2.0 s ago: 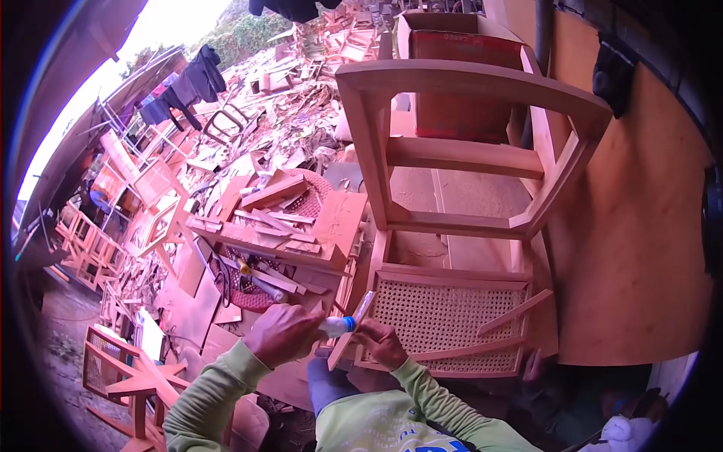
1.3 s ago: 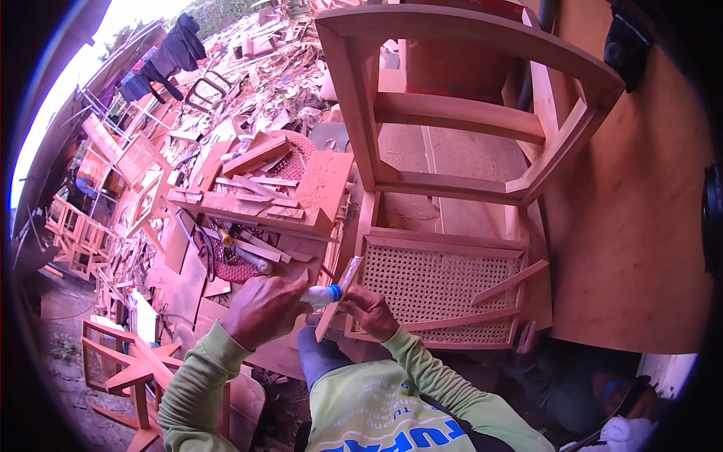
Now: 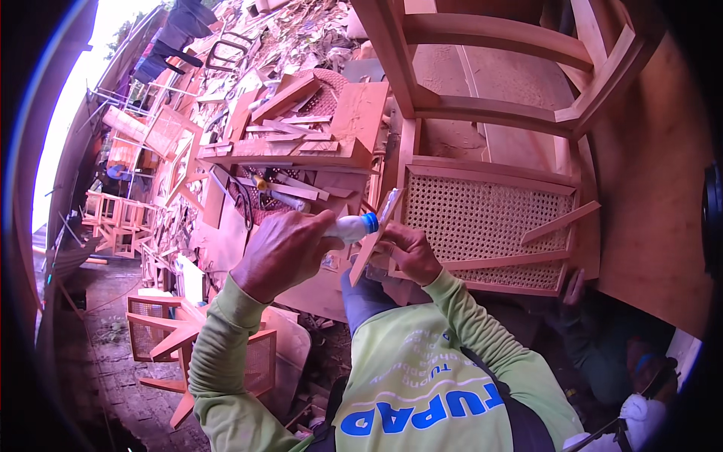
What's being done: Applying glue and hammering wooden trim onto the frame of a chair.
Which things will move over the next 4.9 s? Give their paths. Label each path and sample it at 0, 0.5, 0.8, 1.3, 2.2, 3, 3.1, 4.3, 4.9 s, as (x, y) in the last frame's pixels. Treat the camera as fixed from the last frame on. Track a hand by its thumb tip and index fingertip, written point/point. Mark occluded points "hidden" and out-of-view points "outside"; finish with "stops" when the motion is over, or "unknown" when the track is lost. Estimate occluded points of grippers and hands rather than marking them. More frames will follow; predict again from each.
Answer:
white glue bottle with blue cap: (345, 229) (348, 233) (349, 236) (351, 236) (350, 242) (347, 250) (350, 245) (341, 264) (344, 259)
short wooden trim strip: (375, 235) (376, 232) (376, 235) (377, 234) (383, 231) (391, 223) (390, 224) (393, 220) (394, 218)
left hand: (334, 245)/(329, 229) (337, 249)/(329, 234) (338, 253)/(325, 240) (341, 253)/(328, 238) (339, 254)/(337, 237) (340, 264)/(329, 252) (343, 261)/(331, 250) (333, 273)/(325, 264) (337, 270)/(328, 258)
right hand: (379, 247)/(368, 240) (383, 244)/(371, 235) (378, 245)/(369, 236) (379, 245)/(372, 236) (385, 242)/(377, 236) (390, 236)/(383, 232) (391, 235)/(383, 232) (393, 231)/(385, 226) (393, 230)/(385, 225)

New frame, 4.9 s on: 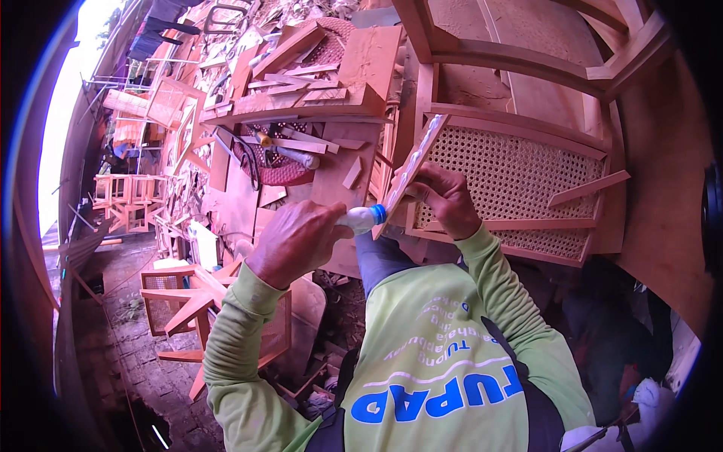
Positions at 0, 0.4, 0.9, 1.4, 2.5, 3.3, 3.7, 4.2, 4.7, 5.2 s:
white glue bottle with blue cap: (355, 220) (352, 223) (348, 226) (353, 224) (355, 191) (340, 185) (341, 176) (328, 175) stops
short wooden trim strip: (410, 174) (413, 171) (415, 167) (415, 166) (415, 177) (442, 170) (435, 173) (441, 144) (441, 142) (437, 135)
left hand: (347, 233)/(337, 220) (344, 235)/(333, 223) (340, 239)/(331, 228) (342, 239)/(336, 226) (351, 210)/(334, 197) (333, 191)/(338, 170) (332, 176)/(330, 161) (409, 183)/(400, 182) (425, 172)/(422, 162) (420, 156)/(415, 152)
right hand: (409, 187)/(400, 181) (411, 184)/(403, 178) (414, 181)/(403, 169) (414, 179)/(405, 170) (418, 184)/(406, 174) (450, 172)/(441, 160) (440, 176)/(435, 166) (446, 152)/(444, 146) (439, 145)/(442, 150) (430, 138)/(439, 144)

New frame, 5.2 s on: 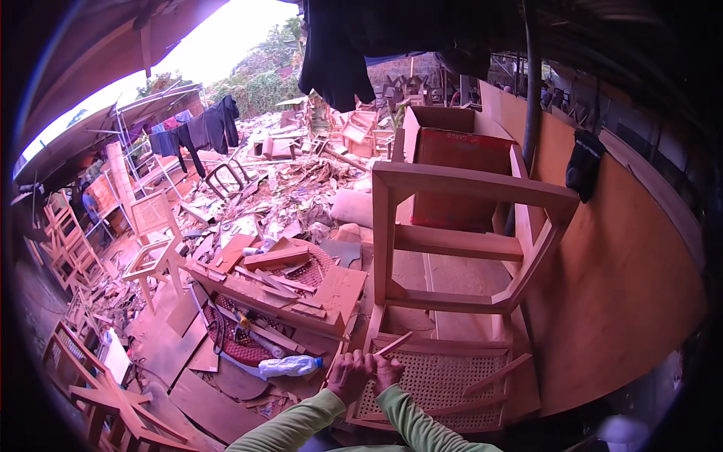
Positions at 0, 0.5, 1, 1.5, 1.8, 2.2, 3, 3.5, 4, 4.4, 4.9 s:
short wooden trim strip: (378, 354) (378, 351) (350, 360) (363, 374) (364, 375) (366, 375) (363, 376) (362, 375) (360, 375) (362, 381) (362, 383)
left hand: (364, 366)/(362, 363) (360, 361)/(359, 358) (347, 379)/(340, 372) (357, 400)/(362, 372) (359, 400)/(363, 371) (360, 397)/(365, 373) (362, 396)/(364, 371) (360, 393)/(363, 368) (360, 391)/(363, 367) (360, 394)/(350, 373) (362, 392)/(353, 384)
right hand: (371, 356)/(378, 361) (367, 350)/(370, 354) (407, 336)/(416, 327) (396, 353)/(398, 339) (397, 353)/(400, 345) (397, 351)/(401, 345) (398, 352)/(402, 346) (395, 348)/(399, 343) (395, 349)/(399, 343) (392, 352)/(399, 339) (367, 348)/(387, 333)

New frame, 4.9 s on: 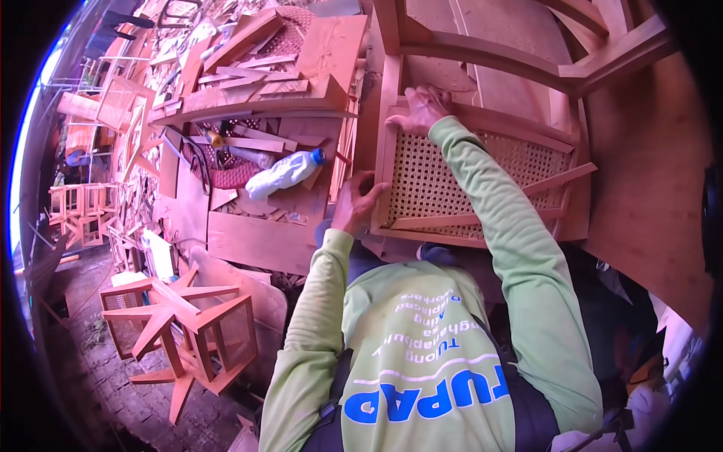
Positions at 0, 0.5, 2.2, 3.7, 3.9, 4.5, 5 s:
long wooden trim strip: (469, 219) (469, 219) (469, 219) (469, 219) (469, 219) (469, 219) (494, 221)
left hand: (388, 189)/(376, 176) (390, 215)/(374, 201) (383, 209)/(371, 198) (378, 211)/(368, 200) (383, 212)/(372, 202) (370, 212)/(365, 206) (444, 232)/(451, 214)
right hand: (386, 125)/(410, 100) (388, 127)/(412, 103) (378, 128)/(403, 104) (372, 125)/(389, 106) (379, 127)/(404, 104) (452, 115)/(465, 103) (528, 236)/(524, 238)

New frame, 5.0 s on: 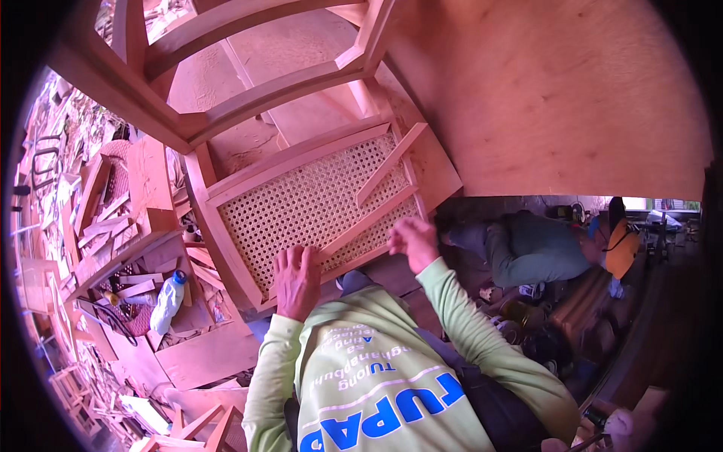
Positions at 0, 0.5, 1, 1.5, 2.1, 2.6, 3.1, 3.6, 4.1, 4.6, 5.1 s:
white glue bottle with blue cap: (167, 303) (167, 303) (158, 306) (179, 290) (179, 300) (189, 255) (186, 229) (197, 224) (204, 223) (205, 226) (209, 232)
long wooden trim strip: (356, 231) (364, 237) (357, 225) (326, 239) (292, 255) (249, 269) (234, 273) (236, 268) (240, 270) stops
left hand: (317, 268)/(312, 251) (340, 269)/(339, 254) (204, 287)/(186, 268) (177, 304)/(166, 281) (186, 311)/(167, 300) (192, 281)/(179, 246) (191, 257)/(174, 230) (199, 254)/(180, 224) (204, 253)/(183, 230) (204, 253)/(183, 231) (205, 257)/(186, 237)
right hand: (399, 221)/(397, 224) (389, 221)/(384, 220) (378, 211)/(369, 203) (341, 227)/(335, 216) (296, 263)/(289, 249) (252, 289)/(240, 277) (237, 293)/(228, 281) (239, 290)/(230, 279) (244, 293)/(236, 280) (245, 293)/(235, 279) (249, 290)/(239, 279)

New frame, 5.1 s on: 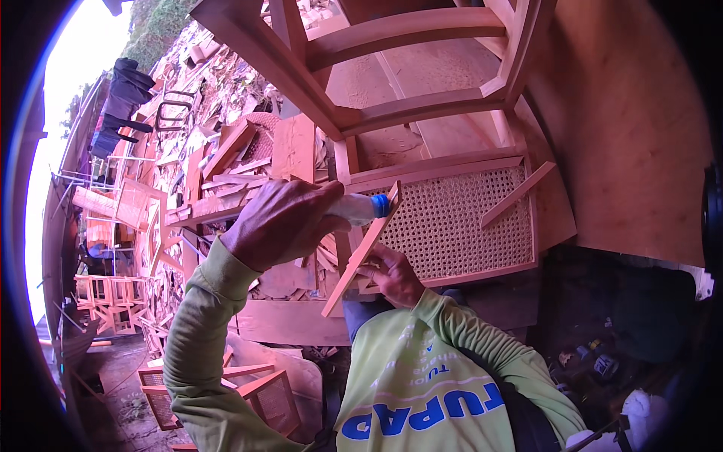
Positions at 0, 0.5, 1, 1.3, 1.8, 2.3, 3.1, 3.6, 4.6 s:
white glue bottle with blue cap: (348, 209) (347, 215) (349, 225) (348, 229) (347, 236) (345, 244) (337, 251) (334, 254) (323, 265)
long wooden trim strip: (363, 250) (366, 246) (370, 243) (374, 239) (384, 230) (393, 223) (406, 210) (419, 201) (438, 193)
left hand: (341, 226)/(330, 206) (340, 230)/(328, 212) (339, 238)/(329, 220) (338, 242)/(330, 225) (339, 249)/(332, 230) (339, 253)/(333, 234) (331, 262)/(321, 245) (327, 267)/(322, 248) (317, 278)/(309, 262)
right hand: (361, 271)/(355, 259) (361, 267)/(359, 254) (366, 262)/(362, 246) (368, 257)/(365, 243) (378, 247)/(373, 237) (388, 239)/(382, 229) (406, 224)/(401, 209) (421, 211)/(415, 198) (451, 195)/(445, 180)

